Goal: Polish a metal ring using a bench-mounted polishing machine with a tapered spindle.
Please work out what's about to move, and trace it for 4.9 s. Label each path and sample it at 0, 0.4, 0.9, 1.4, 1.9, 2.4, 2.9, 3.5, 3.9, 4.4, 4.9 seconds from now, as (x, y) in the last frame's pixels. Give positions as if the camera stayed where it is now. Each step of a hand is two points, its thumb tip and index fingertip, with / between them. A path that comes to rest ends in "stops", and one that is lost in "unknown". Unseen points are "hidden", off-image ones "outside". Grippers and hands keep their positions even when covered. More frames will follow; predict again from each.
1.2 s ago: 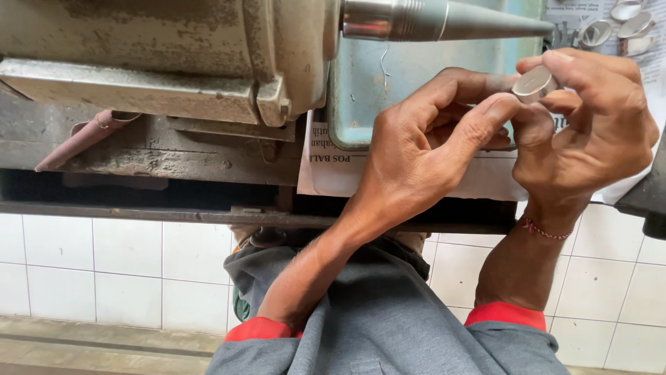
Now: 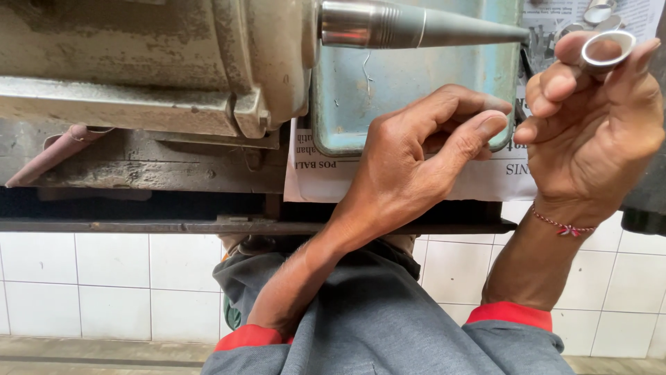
silver signet ring: (607, 51) (593, 57) (570, 51) (524, 43) (491, 34) stops
left hand: (496, 124)/(507, 120) (498, 125)/(505, 127) (484, 123)/(493, 122) (470, 123)/(481, 117) (467, 122)/(478, 115) stops
right hand: (654, 45)/(568, 45) (634, 52)/(564, 41) (577, 59)/(580, 36) (521, 51)/(546, 23) (482, 43)/(516, 14) (483, 41)/(511, 15) (487, 40)/(509, 12) (492, 41)/(504, 13) (484, 43)/(511, 12) (483, 38)/(508, 12) (484, 36)/(503, 13)

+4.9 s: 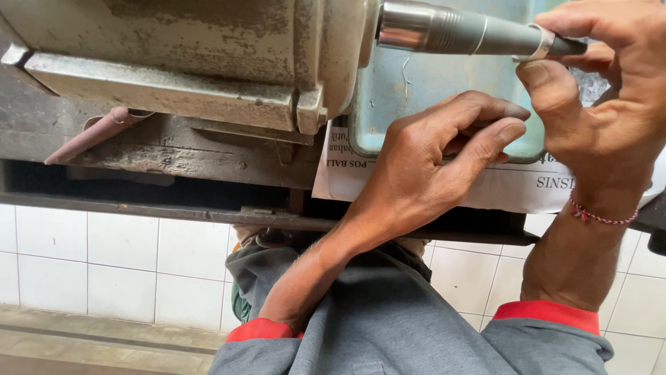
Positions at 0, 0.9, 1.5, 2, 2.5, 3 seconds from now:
left hand: (516, 129)/(522, 129) (517, 125)/(524, 117) (515, 111)/(517, 87) (499, 107)/(513, 81) (513, 97)/(511, 61) (520, 82)/(509, 52)
right hand: (533, 47)/(556, 25) (540, 51)/(552, 26) (532, 49)/(553, 27) (536, 49)/(560, 29) (541, 52)/(559, 29) (557, 56)/(555, 27)

